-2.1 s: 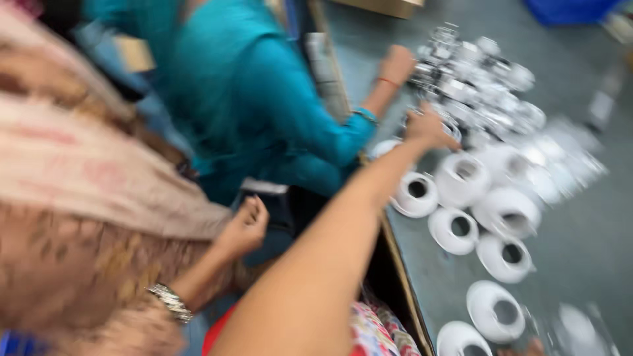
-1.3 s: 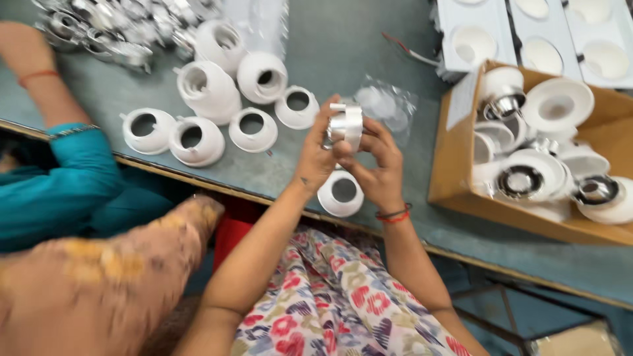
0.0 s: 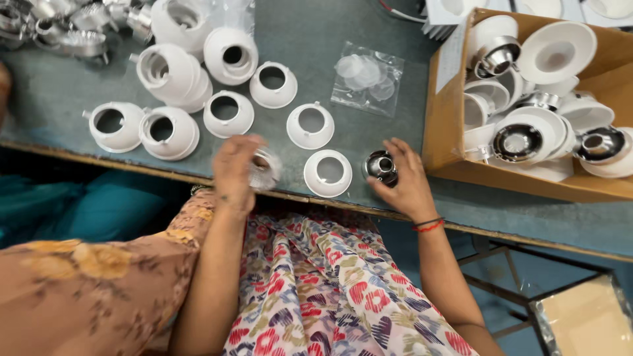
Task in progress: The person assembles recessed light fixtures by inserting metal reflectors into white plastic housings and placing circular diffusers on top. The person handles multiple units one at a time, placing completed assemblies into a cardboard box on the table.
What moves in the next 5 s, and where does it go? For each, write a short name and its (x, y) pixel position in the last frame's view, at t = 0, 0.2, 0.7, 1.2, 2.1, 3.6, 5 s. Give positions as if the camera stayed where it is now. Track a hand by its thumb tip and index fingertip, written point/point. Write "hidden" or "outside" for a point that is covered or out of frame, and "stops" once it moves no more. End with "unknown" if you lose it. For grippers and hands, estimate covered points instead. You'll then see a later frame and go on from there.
chrome metal reflector: (381, 166) (383, 158) (333, 168) (334, 166) (331, 163) (336, 148) (330, 171)
chrome metal reflector: (262, 168) (300, 184) (304, 198) hidden hidden (297, 183) (279, 210)
white plastic conical housing: (327, 173) (327, 173) (327, 177) (331, 175) (333, 171) (330, 151) (325, 174)
left hand: (256, 141)/(256, 144) (318, 185)/(305, 160) (326, 191)/(312, 159) (346, 193)/(316, 148) (344, 184)/(320, 148) (317, 175)/(301, 150) (297, 197)/(297, 176)
right hand: (373, 179)/(387, 145) (368, 176)/(379, 138) (348, 189)/(317, 162) (350, 184)/(336, 143) (394, 99)/(337, 79) (316, 136)/(287, 102) (320, 190)/(321, 155)

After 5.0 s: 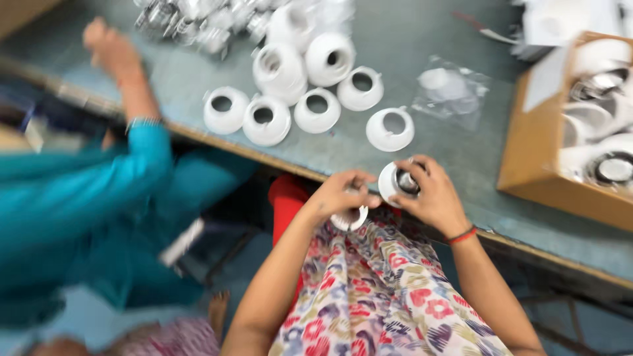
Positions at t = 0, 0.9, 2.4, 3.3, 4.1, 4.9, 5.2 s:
chrome metal reflector: (408, 180) (371, 199) hidden hidden hidden hidden hidden
chrome metal reflector: (349, 214) (315, 235) (353, 177) (434, 169) (388, 177) (378, 177) (355, 171)
white plastic conical housing: (398, 184) (344, 197) hidden hidden hidden hidden hidden
white plastic conical housing: (390, 129) (390, 129) (390, 129) (397, 138) (379, 183) (372, 181) (348, 177)
left hand: (372, 203)/(370, 182) (348, 231)/(365, 177) (330, 160)/(342, 153) (403, 162)/(394, 115) (377, 201)/(385, 139) (376, 197)/(375, 154) (358, 190)/(354, 151)
right hand: (396, 198)/(403, 162) (353, 209)/(361, 172) (346, 209)/(372, 154) (409, 186)/(451, 145) (379, 194)/(400, 154) (422, 146)/(414, 104) (366, 123)/(354, 99)

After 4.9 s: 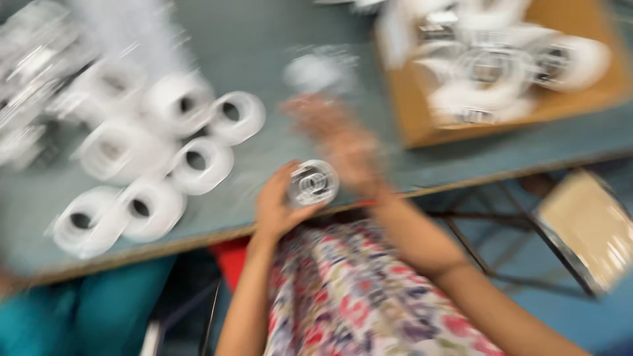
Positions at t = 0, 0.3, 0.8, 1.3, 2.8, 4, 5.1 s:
chrome metal reflector: (314, 183) (290, 187) (275, 185) (273, 153) (305, 166) hidden hidden
white plastic conical housing: (310, 189) (288, 195) (273, 193) (251, 164) (286, 167) (309, 139) hidden
left hand: (322, 202)/(298, 163) (302, 203)/(278, 168) (291, 201)/(271, 168) (259, 178)/(253, 143) (288, 167)/(273, 142) (313, 163)/(292, 140) (290, 191)/(289, 186)
right hand: (337, 151)/(307, 111) (273, 150)/(248, 126) (258, 194)/(252, 163) (253, 166)/(259, 151) (298, 168)/(300, 147) (335, 129)/(324, 121) outside

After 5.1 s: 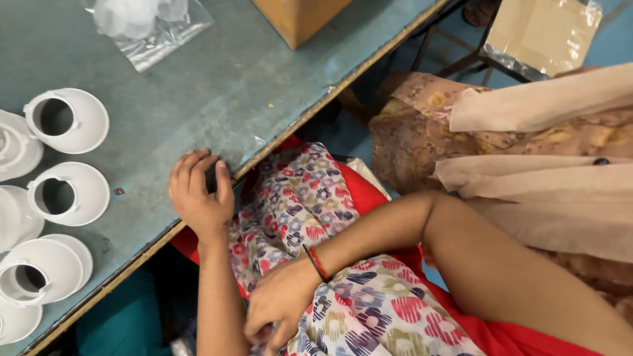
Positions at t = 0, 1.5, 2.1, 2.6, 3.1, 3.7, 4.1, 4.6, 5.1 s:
white plastic conical housing: (67, 121) (67, 121) (67, 121) (67, 121) (61, 120) (162, 138) stops
white plastic conical housing: (68, 194) (68, 194) (68, 194) (68, 194) (68, 194) (81, 176) (114, 170) (115, 169) (115, 165)
left hand: (219, 164)/(213, 159) outside outside outside (144, 206)/(121, 194) (152, 158)/(108, 153) (171, 161)/(136, 155) (169, 163)/(139, 156) (167, 155)/(136, 148)
right hand: (272, 353)/(267, 338) (258, 219)/(256, 219) (266, 202)/(266, 202) (273, 227)/(266, 225) (128, 123)/(90, 99) (209, 79)/(193, 66) (161, 19)/outside (155, 29)/(144, 3) (151, 28)/outside

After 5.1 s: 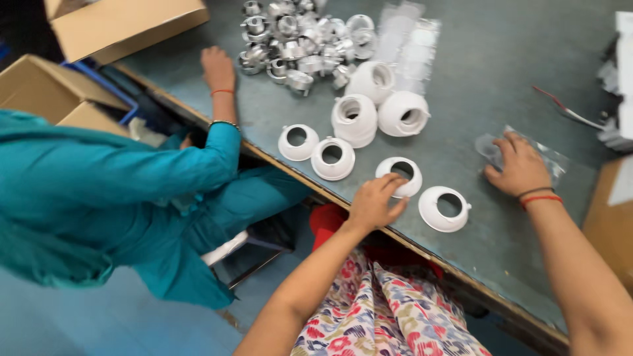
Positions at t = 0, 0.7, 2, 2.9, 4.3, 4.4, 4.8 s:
white plastic conical housing: (444, 209) (444, 209) (422, 205) (427, 213) (437, 213) stops
translucent round diffuser: hidden hidden (456, 199) (430, 212) (455, 231) (444, 222) (432, 218)
left hand: (405, 199)/(405, 180) (413, 192)/(410, 173) (404, 216)/(408, 186) (407, 222)/(411, 188) (431, 241)/(425, 180) (433, 241)/(425, 181) (435, 243)/(428, 185)
right hand: (482, 163)/(493, 137) (502, 134)/(506, 132) (465, 213)/(462, 211) (446, 222)/(443, 221) (467, 246)/(471, 235) (458, 234)/(461, 224) (447, 226)/(448, 216)

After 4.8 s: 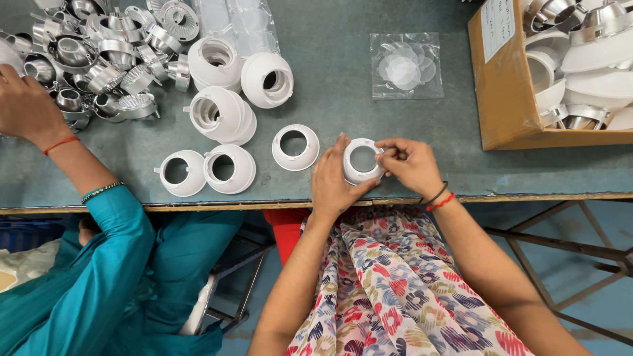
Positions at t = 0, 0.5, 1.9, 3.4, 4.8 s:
white plastic conical housing: (363, 161) (361, 159) (362, 162) (374, 170) (374, 170)
white plastic conical housing: (296, 147) (296, 147) (296, 147) (329, 163) (323, 162)
translucent round diffuser: hidden hidden hidden (340, 134) (328, 154)
left hand: (378, 182)/(340, 134) (377, 181)/(341, 134) (376, 182)/(350, 142) (347, 176)/(313, 141) (333, 175)/(314, 157)
right hand: (380, 158)/(377, 147) (380, 156)/(377, 147) (381, 160)/(382, 146) (356, 134)/(351, 122) (346, 168)/(340, 165)

